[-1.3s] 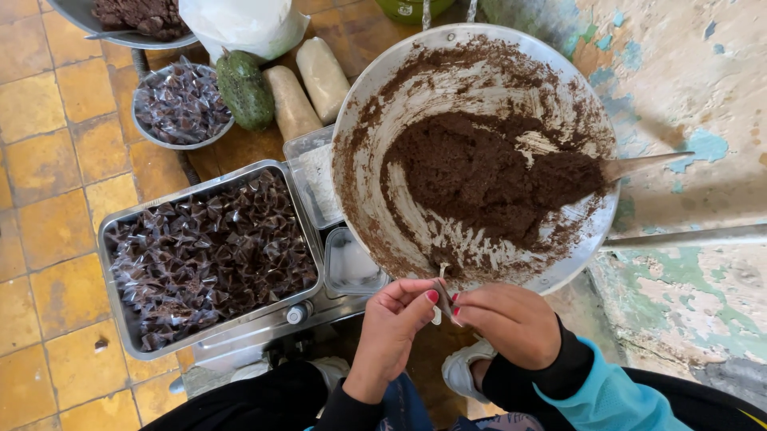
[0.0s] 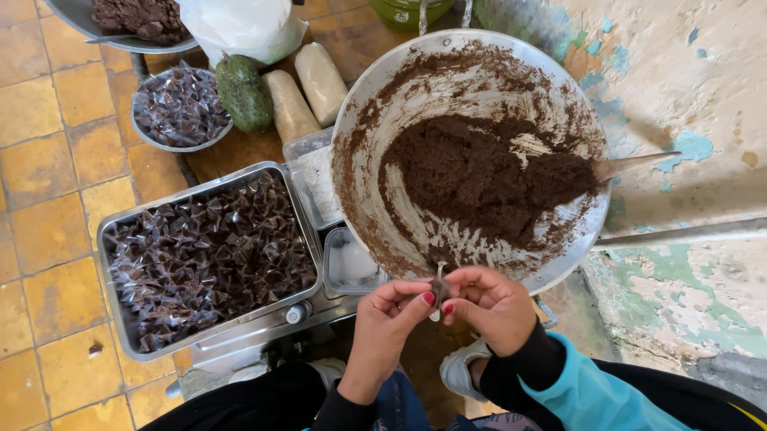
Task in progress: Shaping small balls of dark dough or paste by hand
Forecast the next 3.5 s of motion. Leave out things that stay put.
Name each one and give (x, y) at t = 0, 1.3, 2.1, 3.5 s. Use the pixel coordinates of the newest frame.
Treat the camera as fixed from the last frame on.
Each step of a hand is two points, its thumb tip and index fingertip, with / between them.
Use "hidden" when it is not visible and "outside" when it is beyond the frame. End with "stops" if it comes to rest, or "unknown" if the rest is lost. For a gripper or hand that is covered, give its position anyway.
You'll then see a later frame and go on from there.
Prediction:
small plastic-wrapped piece of dark paste: (439, 291) (346, 304) (347, 308) (338, 306)
left hand: (430, 297)/(430, 289) (337, 312)/(341, 303) (342, 311)/(345, 301) (332, 316)/(332, 294)
right hand: (447, 306)/(447, 282) (356, 311)/(356, 297) (356, 318)/(349, 296) (343, 321)/(349, 302)

